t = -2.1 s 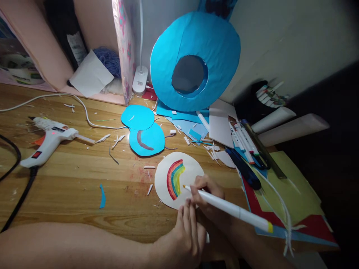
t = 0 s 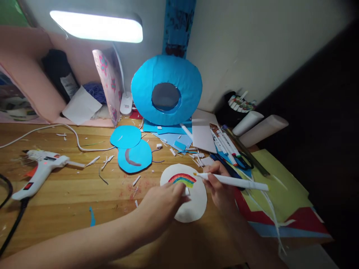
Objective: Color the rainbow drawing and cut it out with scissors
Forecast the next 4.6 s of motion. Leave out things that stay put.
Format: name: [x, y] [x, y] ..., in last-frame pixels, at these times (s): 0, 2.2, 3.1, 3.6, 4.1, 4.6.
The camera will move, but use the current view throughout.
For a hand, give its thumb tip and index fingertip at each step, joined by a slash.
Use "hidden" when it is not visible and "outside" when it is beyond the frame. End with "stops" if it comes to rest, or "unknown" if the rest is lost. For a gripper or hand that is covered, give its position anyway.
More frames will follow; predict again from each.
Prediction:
white paper circle with rainbow drawing: [183, 193] [192, 190] [192, 190] [185, 191] [183, 190] [186, 192]
white marker with yellow end: [231, 181] [220, 205] [217, 194] [231, 184] [244, 173] [257, 163]
white cap of yellow marker: [186, 192] [189, 212] [188, 196] hidden hidden hidden
bunch of white colored markers: [225, 145] [225, 145] [225, 145] [223, 145] [233, 148] [252, 153]
left hand: [181, 202]/[183, 199] [192, 210]/[187, 220] [190, 198]/[188, 195] [184, 214]/[192, 211] [184, 224]/[185, 218] [185, 214]/[190, 215]
right hand: [206, 172]/[208, 174] [189, 201]/[178, 185] [221, 172]/[218, 190] [218, 135]/[220, 132] unknown

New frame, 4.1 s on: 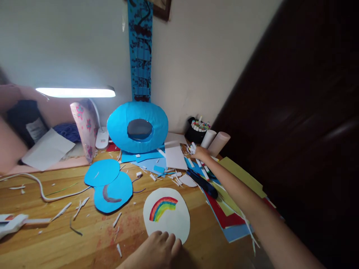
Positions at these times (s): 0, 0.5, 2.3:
white paper circle with rainbow drawing: [167, 216] [168, 217] [162, 211]
white marker with yellow end: [208, 184] [214, 174] [218, 183]
bunch of white colored markers: [201, 163] [210, 166] [213, 183]
left hand: [174, 257]/[174, 249] [173, 242]/[177, 242] [216, 195]/[212, 191]

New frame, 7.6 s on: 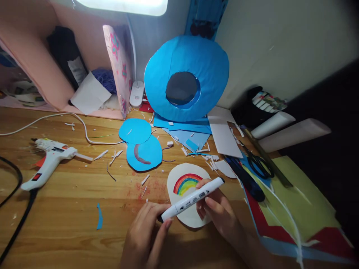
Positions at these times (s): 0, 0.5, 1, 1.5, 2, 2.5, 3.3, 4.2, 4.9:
white marker with black end: [192, 199] [211, 228] [271, 214] [210, 204] [209, 205] [211, 203] [214, 201] [210, 209] [209, 207]
white cap of black marker: [167, 214] [178, 235] outside [190, 245] [189, 244] [189, 244] [190, 244] [190, 249] [191, 249]
left hand: [167, 221]/[173, 212] [187, 240]/[184, 235] outside [191, 247]/[187, 239] [193, 248]/[189, 232] [193, 247]/[189, 238] [192, 247]/[188, 238] [193, 253]/[189, 241] [194, 253]/[190, 242]
right hand: [205, 196]/[198, 190] [197, 239]/[194, 227] [245, 192]/[234, 191] [180, 198]/[186, 203] [178, 200]/[184, 204] [181, 195]/[185, 200] [185, 192]/[192, 199] [178, 203]/[183, 207] [179, 205]/[185, 209]

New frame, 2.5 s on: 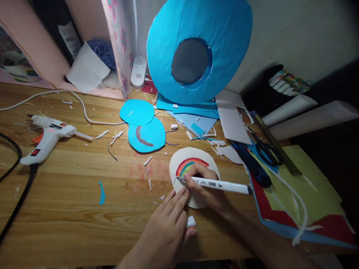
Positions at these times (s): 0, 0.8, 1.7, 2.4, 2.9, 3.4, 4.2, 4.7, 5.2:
white paper circle with rainbow drawing: [194, 177] [194, 177] [193, 178] [194, 178] [193, 178] [193, 178] [193, 177] [188, 183] [184, 184]
white marker with black end: [215, 185] [219, 183] [214, 190] [213, 189] [216, 186] [222, 181] [224, 179] [257, 171] [239, 181]
white cap of black marker: [191, 221] [191, 222] [192, 226] [193, 226] [192, 226] [192, 225] [192, 226] [183, 232] [212, 231]
left hand: [195, 225]/[191, 216] [195, 224]/[190, 217] [195, 229]/[190, 219] [196, 229]/[192, 220] [196, 229]/[192, 220] [195, 229]/[192, 218] [196, 228]/[191, 219] [187, 235]/[185, 220] [213, 234]/[209, 216]
right hand: [184, 176]/[188, 181] [188, 174]/[195, 181] [180, 184]/[186, 188] [182, 186]/[188, 190] [186, 180]/[193, 187] [191, 177]/[200, 186] [193, 172]/[200, 181] [221, 158]/[223, 167] [208, 174]/[212, 179]

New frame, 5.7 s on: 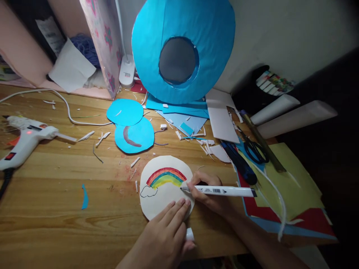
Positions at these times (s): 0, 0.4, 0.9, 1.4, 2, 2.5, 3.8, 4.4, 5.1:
white marker with black end: [219, 191] [221, 188] [224, 188] [225, 186] [231, 186] [218, 191] [227, 184] [228, 181] [224, 183]
right hand: [187, 185]/[193, 191] [191, 180]/[197, 188] [193, 177]/[200, 186] [195, 175]/[202, 185] [198, 176]/[206, 187] [187, 184]/[193, 192] [197, 177]/[201, 189] [198, 173]/[203, 184] [194, 173]/[202, 183]

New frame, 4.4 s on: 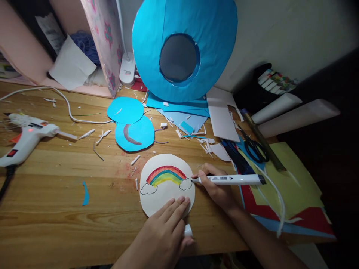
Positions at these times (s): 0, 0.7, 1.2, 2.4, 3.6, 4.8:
white marker with black end: [227, 179] [223, 181] [225, 180] [224, 182] [219, 185] [216, 189]
white cap of black marker: [188, 230] [188, 230] [188, 231] [188, 230] [187, 230] [197, 224]
left hand: [190, 235]/[191, 216] [190, 235]/[192, 218] [190, 234]/[191, 215] [188, 233]/[191, 215] [188, 233]/[191, 215] [199, 227]/[193, 213]
right hand: [198, 171]/[202, 182] [194, 171]/[201, 181] [196, 170]/[202, 180] [194, 173]/[200, 182] [189, 178]/[195, 186] [186, 176]/[192, 183]

